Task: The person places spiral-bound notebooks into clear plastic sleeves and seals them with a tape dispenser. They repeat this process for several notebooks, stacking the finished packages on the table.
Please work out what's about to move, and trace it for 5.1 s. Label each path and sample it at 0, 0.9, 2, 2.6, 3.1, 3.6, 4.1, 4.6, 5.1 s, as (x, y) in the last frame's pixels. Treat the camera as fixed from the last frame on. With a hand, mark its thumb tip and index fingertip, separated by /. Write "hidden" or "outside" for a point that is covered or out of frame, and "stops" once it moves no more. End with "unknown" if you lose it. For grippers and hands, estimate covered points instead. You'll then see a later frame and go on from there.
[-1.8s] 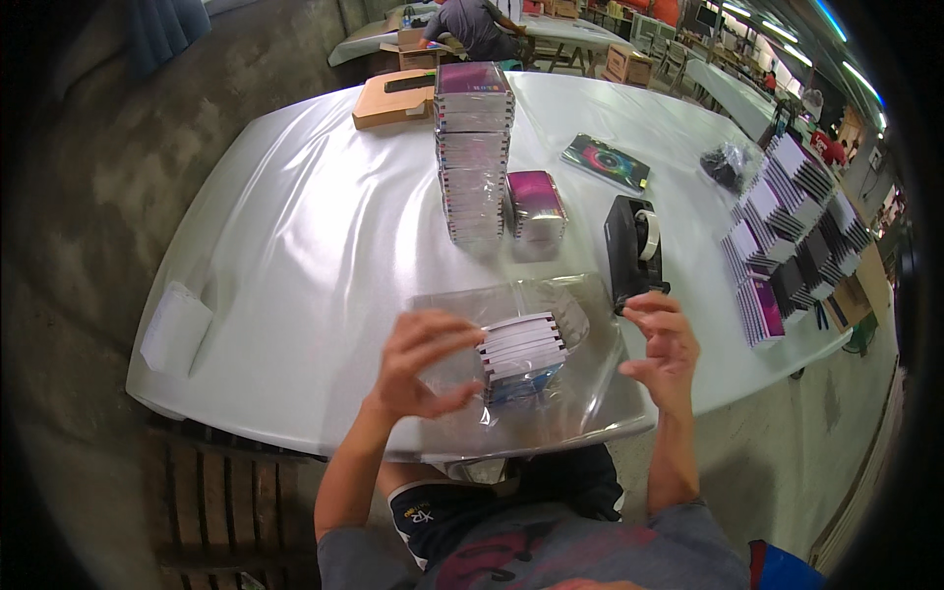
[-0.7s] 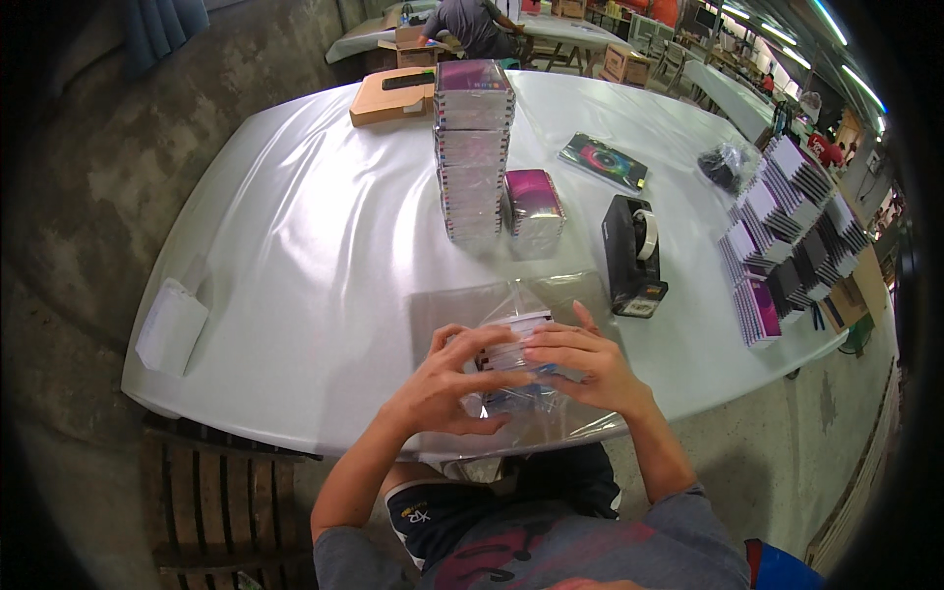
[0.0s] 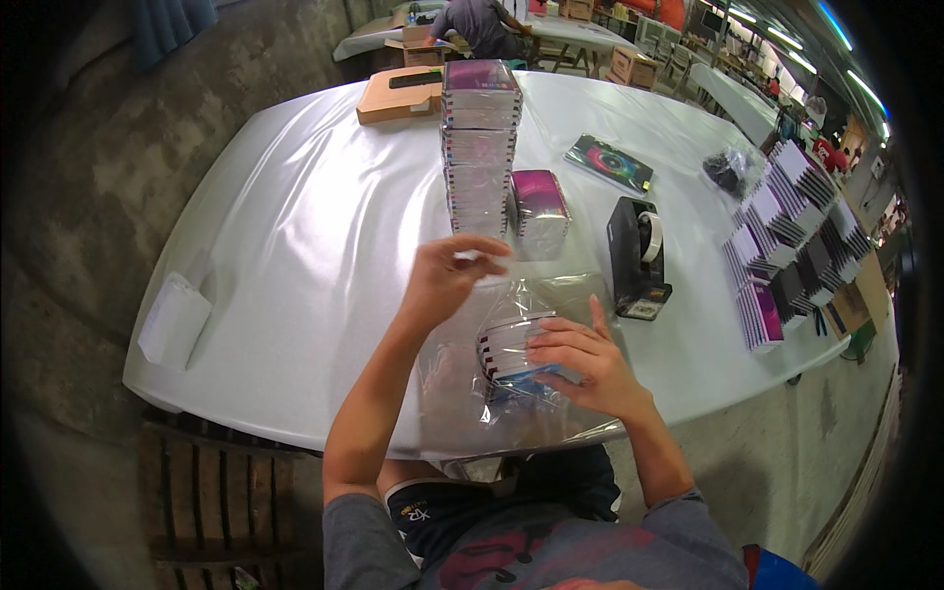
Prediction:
left hand: (491, 261)/(505, 250) (507, 421)/(522, 342) (513, 421)/(520, 344) (496, 428)/(525, 361) (479, 426)/(528, 364) (529, 356)/(527, 340) (517, 331)/(500, 315) (509, 328)/(509, 320) (520, 371)/(497, 287)
right hand: (548, 377)/(532, 360) (548, 400)/(543, 348) (666, 285)/(655, 287) (575, 334)/(562, 259) (515, 339)/(498, 249) (556, 373)/(548, 347) (524, 331)/(528, 300) (524, 329)/(526, 318) (528, 341)/(528, 330)

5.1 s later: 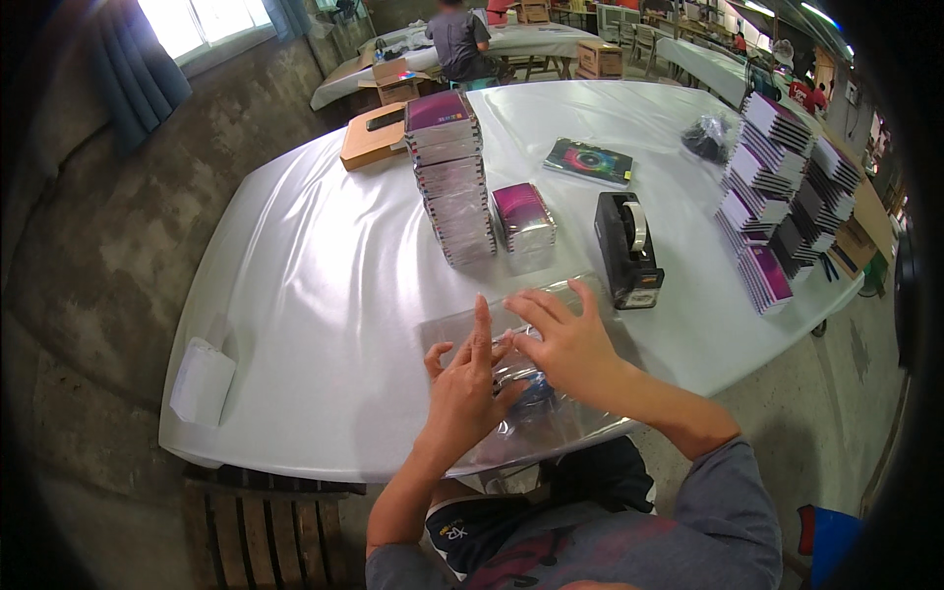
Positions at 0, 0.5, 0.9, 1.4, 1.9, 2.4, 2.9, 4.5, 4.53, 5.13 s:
left hand: (524, 380)/(484, 305) (526, 383)/(529, 360) (525, 382)/(526, 359) (526, 385)/(528, 361) (526, 386)/(530, 357) (527, 386)/(503, 336) (521, 386)/(531, 349) (513, 408)/(494, 388) (514, 407)/(491, 384) (510, 432)/(480, 381)
right hand: (527, 350)/(525, 340) (644, 276)/(654, 262) (643, 250)/(636, 262) (670, 276)/(657, 266) (671, 307)/(670, 307) (533, 358)/(523, 380) (536, 367)/(527, 389) (537, 381)/(532, 361) (535, 379)/(532, 361) (572, 397)/(576, 328)

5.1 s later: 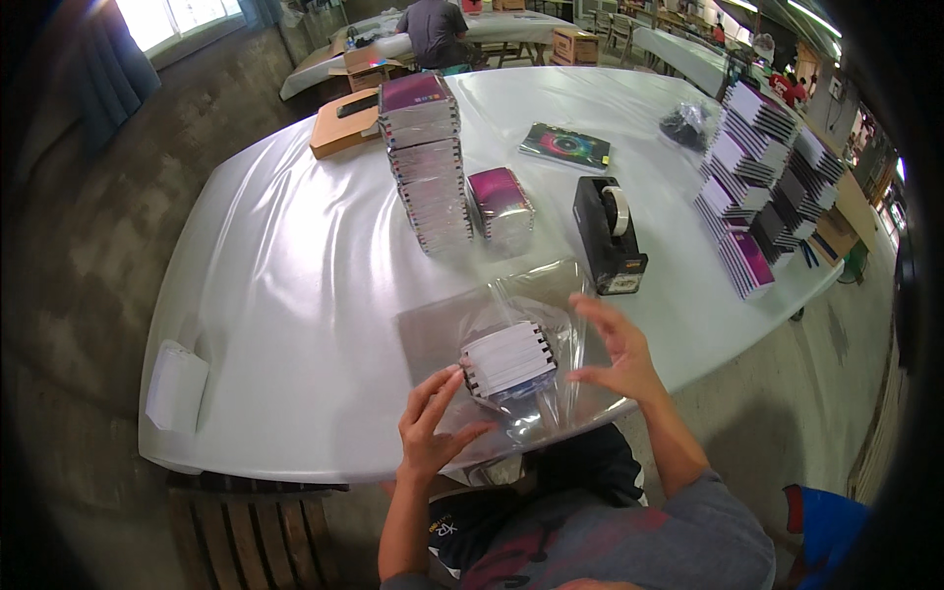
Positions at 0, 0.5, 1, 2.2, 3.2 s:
left hand: (496, 425)/(462, 373) (497, 415)/(505, 368) (493, 423)/(507, 363) (476, 423)/(521, 364) (472, 434)/(529, 368)
right hand: (559, 387)/(561, 315) (548, 406)/(514, 381) (490, 319)/(478, 311) (638, 250)/(630, 252) (551, 335)/(512, 258)

